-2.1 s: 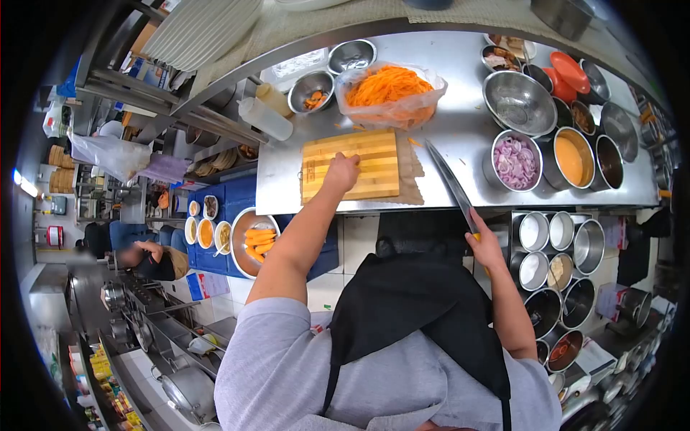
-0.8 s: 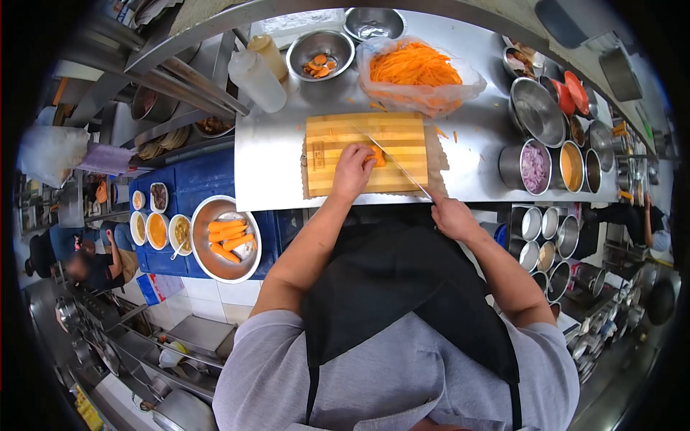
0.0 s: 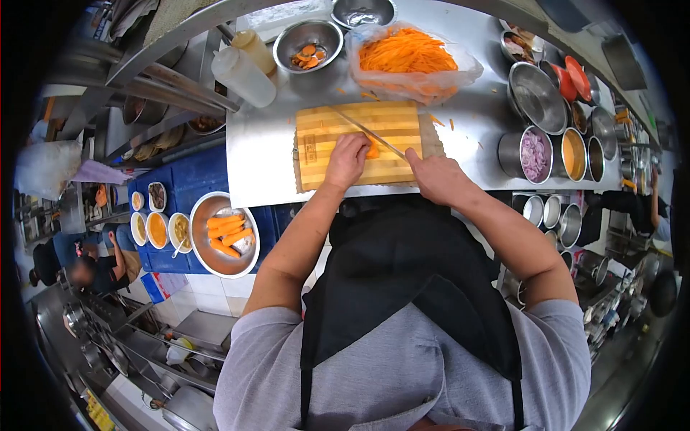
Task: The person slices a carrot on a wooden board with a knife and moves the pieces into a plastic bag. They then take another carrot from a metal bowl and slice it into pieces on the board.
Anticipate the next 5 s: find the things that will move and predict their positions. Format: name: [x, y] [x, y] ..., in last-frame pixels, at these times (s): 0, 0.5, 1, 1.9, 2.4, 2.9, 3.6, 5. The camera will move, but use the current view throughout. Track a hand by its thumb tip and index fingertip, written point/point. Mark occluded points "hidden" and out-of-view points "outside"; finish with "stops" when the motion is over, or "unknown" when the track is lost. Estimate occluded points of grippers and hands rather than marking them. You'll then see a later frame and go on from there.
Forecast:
right hand: [424, 176]/[419, 162] [419, 176]/[414, 164] [416, 184]/[411, 173] [415, 179]/[409, 168] [418, 176]/[410, 164] [410, 179]/[405, 168] [404, 180]/[404, 168] [420, 184]/[416, 174]

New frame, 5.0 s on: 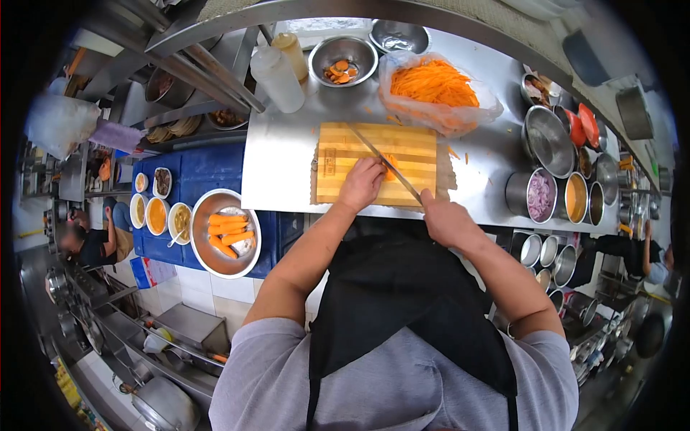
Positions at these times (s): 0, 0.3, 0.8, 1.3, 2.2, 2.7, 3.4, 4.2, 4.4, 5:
right hand: [433, 212]/[431, 201] [429, 208]/[426, 196] [431, 210]/[428, 199] [416, 208]/[415, 200] [414, 209]/[413, 198] [421, 206]/[418, 196] [417, 213]/[418, 205] [412, 213]/[412, 204] [418, 212]/[418, 202] [409, 213]/[411, 201]

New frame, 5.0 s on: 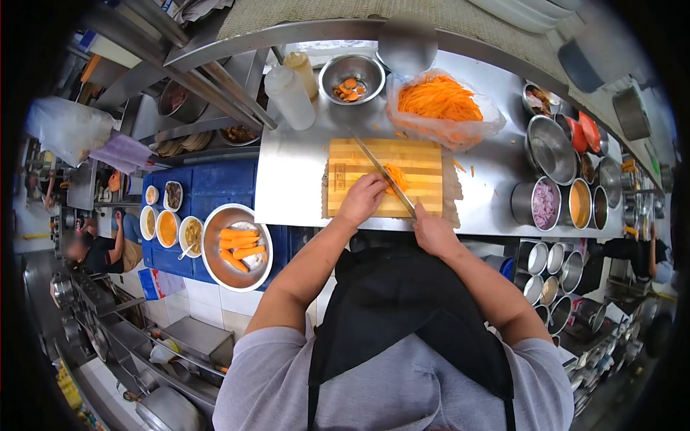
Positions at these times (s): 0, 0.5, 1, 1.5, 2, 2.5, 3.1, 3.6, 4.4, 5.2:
large knife with yellow handle: [392, 184] [391, 184] [392, 185] [390, 187] [391, 186] [388, 190] [407, 183] [417, 185] [407, 185] [466, 220]
left hand: [385, 192]/[387, 186] [384, 191]/[386, 186] [383, 190]/[386, 186] [381, 191]/[384, 186] [380, 190]/[383, 186] [380, 190]/[380, 187] [373, 191]/[371, 185] [404, 214]/[402, 180] [414, 215]/[423, 189] [393, 209]/[397, 178]
right hand: [419, 225]/[420, 214] [419, 225]/[418, 215] [422, 223]/[423, 216] [414, 226]/[418, 217] [417, 223]/[419, 215] [407, 228]/[412, 219] [420, 221]/[425, 208] [427, 222]/[423, 207] [449, 217]/[450, 206] [502, 260]/[508, 244]

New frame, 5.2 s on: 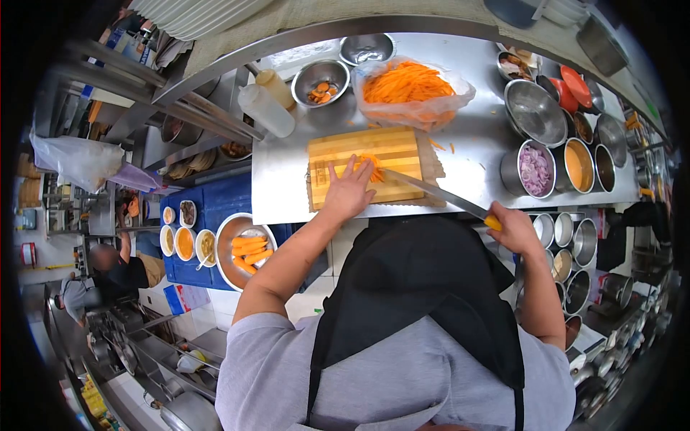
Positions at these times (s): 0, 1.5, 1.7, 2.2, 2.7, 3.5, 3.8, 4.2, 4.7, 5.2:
large knife with yellow handle: [444, 195] [406, 220] [400, 220] [405, 191] [473, 188] [458, 205] [460, 207] [477, 205] [464, 197] [441, 198]
bunch of carrot slices and strips: [370, 168] [375, 164] [371, 163] [376, 130] [415, 71] hidden hidden hidden hidden hidden
left hand: [370, 195]/[369, 165] [384, 163]/[370, 161] [381, 163]/[367, 162] [385, 130]/[372, 126] [422, 71]/[416, 68] [348, 126]/[350, 119] [350, 123]/[351, 120] [369, 81]/[370, 76] [320, 149]/[316, 143] [375, 171]/[375, 167]
right hand: [490, 232]/[494, 214] [429, 252]/[434, 251] [422, 254]/[427, 252] [430, 227]/[432, 226] [482, 231]/[490, 235] [480, 253]/[491, 250] [480, 252]/[491, 249] [486, 254]/[496, 254] [478, 241]/[490, 243] [466, 239]/[473, 239]

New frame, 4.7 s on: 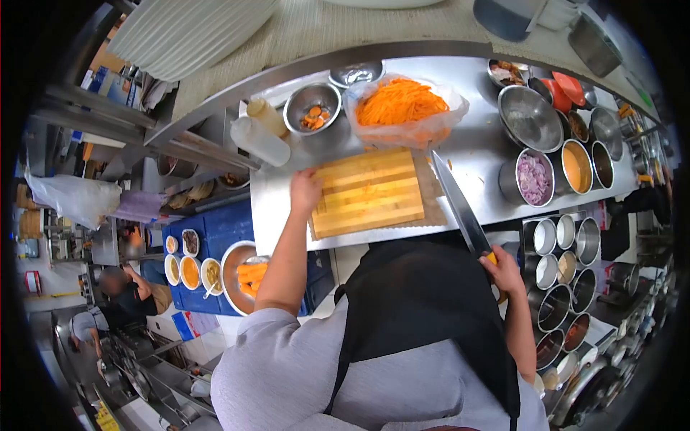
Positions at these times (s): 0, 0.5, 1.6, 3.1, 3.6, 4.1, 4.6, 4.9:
large knife with yellow handle: [465, 213] [442, 215] [422, 250] [386, 179] stops
left hand: [317, 176]/[313, 171] [374, 196]/[373, 192] [366, 212]/[362, 210] [293, 252]/[289, 249] [355, 363]/[346, 360] [345, 352]/[339, 348] [336, 374]/[339, 372] [311, 335]/[312, 336]
right hand: [481, 258]/[493, 258] [469, 256]/[476, 255] [448, 275]/[451, 276] [438, 210]/[428, 195] [466, 290]/[460, 281] [479, 300]/[475, 290] [436, 303]/[432, 293] [443, 291]/[437, 281]

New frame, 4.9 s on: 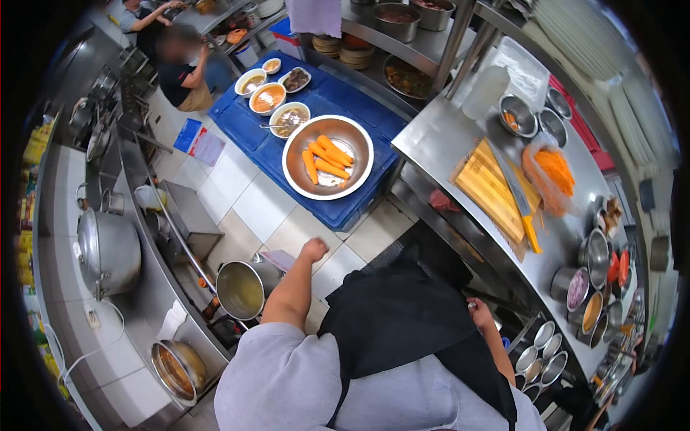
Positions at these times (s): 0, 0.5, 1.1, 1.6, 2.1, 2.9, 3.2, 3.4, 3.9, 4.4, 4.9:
large knife with yellow handle: [519, 196] [519, 196] [519, 196] [515, 194] [512, 195] [517, 218] [517, 213] [517, 213] [514, 218] [504, 208] [517, 213]
whole peeled carrot: hidden hidden [309, 165] [338, 142] [457, 115] [502, 185] [506, 193] [505, 193] [505, 194] [507, 188] [496, 190]
left hand: [329, 246]/[324, 248] [349, 190]/[340, 187] [338, 164]/[335, 156] [334, 133]/[332, 123] [468, 116]/[473, 105] [501, 191]/[507, 179] [505, 199]/[512, 189] [504, 198]/[511, 188] [503, 199]/[509, 189] [505, 195]/[513, 179] [485, 198]/[489, 185]
right hand: [468, 308]/[468, 297] [489, 287]/[489, 278] [503, 268]/[500, 265] [530, 233]/[530, 229] [524, 227]/[532, 220] [529, 255]/[530, 247] [532, 256]/[532, 248] [531, 260]/[532, 251] [527, 260]/[529, 252] [514, 242]/[516, 238] [528, 250]/[529, 247]

